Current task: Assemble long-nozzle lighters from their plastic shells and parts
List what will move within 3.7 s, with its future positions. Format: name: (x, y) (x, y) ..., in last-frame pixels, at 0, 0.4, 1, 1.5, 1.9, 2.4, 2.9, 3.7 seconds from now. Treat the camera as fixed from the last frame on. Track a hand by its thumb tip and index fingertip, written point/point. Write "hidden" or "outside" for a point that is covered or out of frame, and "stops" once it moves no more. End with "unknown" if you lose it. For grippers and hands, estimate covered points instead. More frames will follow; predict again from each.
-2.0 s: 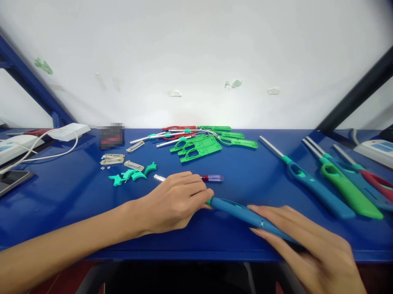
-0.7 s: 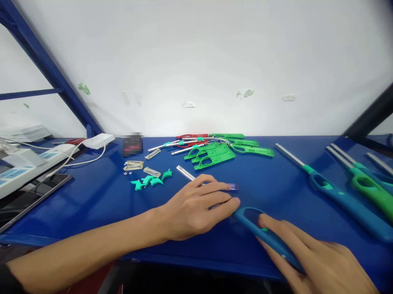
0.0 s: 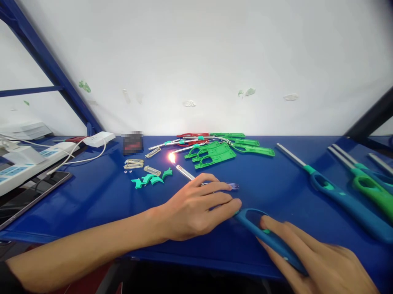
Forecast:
blue long-nozzle lighter: (249, 220) (248, 217) (249, 223) (247, 224) (245, 227) (248, 228) (247, 232) (286, 178)
left hand: (233, 207)/(240, 206) (230, 205)/(238, 195) (232, 209)/(236, 210) (240, 232)/(236, 217) (239, 227)/(237, 227) (241, 229)/(241, 221) (232, 222)/(230, 231) (220, 215)/(244, 221)
right hand: (274, 245)/(258, 223) (269, 242)/(254, 216) (274, 248)/(251, 222) (290, 247)/(254, 230) (294, 254)/(248, 231) (289, 253)/(253, 232) (297, 262)/(256, 238) (289, 205)/(270, 193)

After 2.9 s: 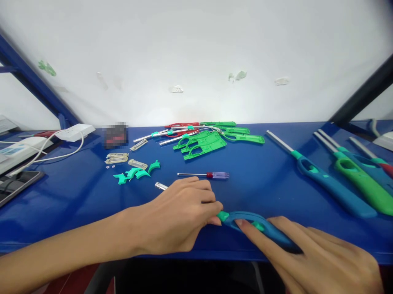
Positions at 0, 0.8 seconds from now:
blue long-nozzle lighter: (235, 220) (275, 163)
left hand: (219, 212)/(218, 221) (206, 207)/(230, 211)
right hand: (282, 243)/(244, 225) (277, 191)/(258, 180)

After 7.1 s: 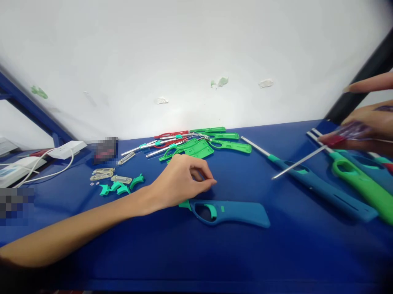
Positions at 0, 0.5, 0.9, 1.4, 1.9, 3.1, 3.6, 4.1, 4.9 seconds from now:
blue long-nozzle lighter: (209, 211) (209, 211) (208, 211) (210, 195) (206, 204) (212, 185) (217, 212) stops
screwdriver with red and purple handle: hidden (278, 171) (243, 197) (238, 199) (233, 202) (237, 175) (250, 152) (240, 163) (225, 166)
tiny silver screw: (216, 182) (213, 174) (213, 174) (212, 166) (215, 172) (217, 168) (221, 180) (218, 189) hidden
left hand: (215, 182)/(213, 185) (212, 175)/(210, 178) (213, 175)/(210, 177) (210, 167)/(207, 170) (213, 173)/(210, 176) (214, 169)/(212, 173) (217, 180)/(217, 183) (216, 192)/(221, 177) (217, 193)/(226, 177)

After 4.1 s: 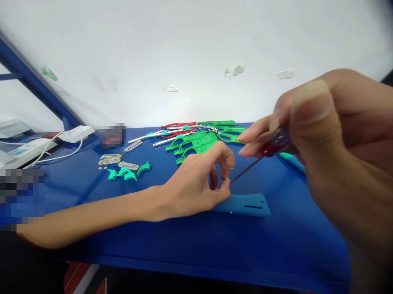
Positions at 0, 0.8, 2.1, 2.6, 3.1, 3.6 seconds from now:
screwdriver with red and purple handle: (265, 153) (249, 155) (247, 158) (259, 156) hidden hidden
tiny silver screw: (229, 181) hidden hidden hidden (239, 179) (239, 182)
left hand: (226, 184)/(233, 169) (227, 185)/(238, 170) (227, 185)/(234, 181) (234, 181)/(245, 166) (233, 181)/(244, 166) (233, 183)/(239, 171)
right hand: (283, 104)/(255, 134) (256, 114)/(243, 147) (251, 128)/(241, 154) (271, 114)/(256, 144) unknown

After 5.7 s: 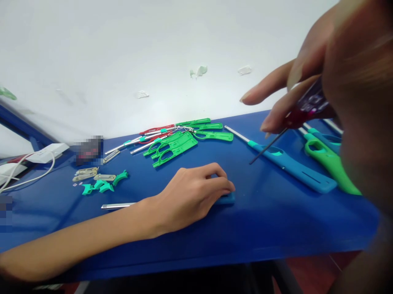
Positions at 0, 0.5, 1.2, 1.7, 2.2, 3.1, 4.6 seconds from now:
blue long-nozzle lighter: (222, 198) (217, 196) (156, 193) (150, 197) stops
screwdriver with red and purple handle: hidden hidden (237, 154) (203, 163) (203, 163) (196, 165) (179, 166)
left hand: (228, 189)/(236, 193) (228, 195)/(239, 188) (200, 200)/(209, 186) (194, 200)/(205, 186) stops

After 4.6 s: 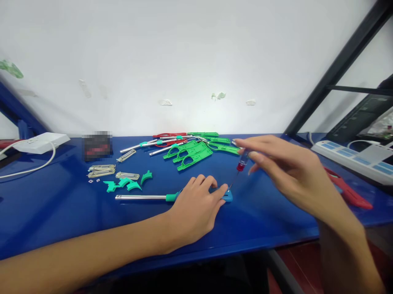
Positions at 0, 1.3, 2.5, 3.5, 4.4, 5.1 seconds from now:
screwdriver with red and purple handle: (240, 167) (246, 170) (241, 177) (242, 172) stops
right hand: (250, 158)/(236, 146) (239, 155)/(250, 153) (238, 169)/(247, 165) (241, 160)/(247, 159) (245, 159)/(250, 160) (253, 162)/(240, 157)

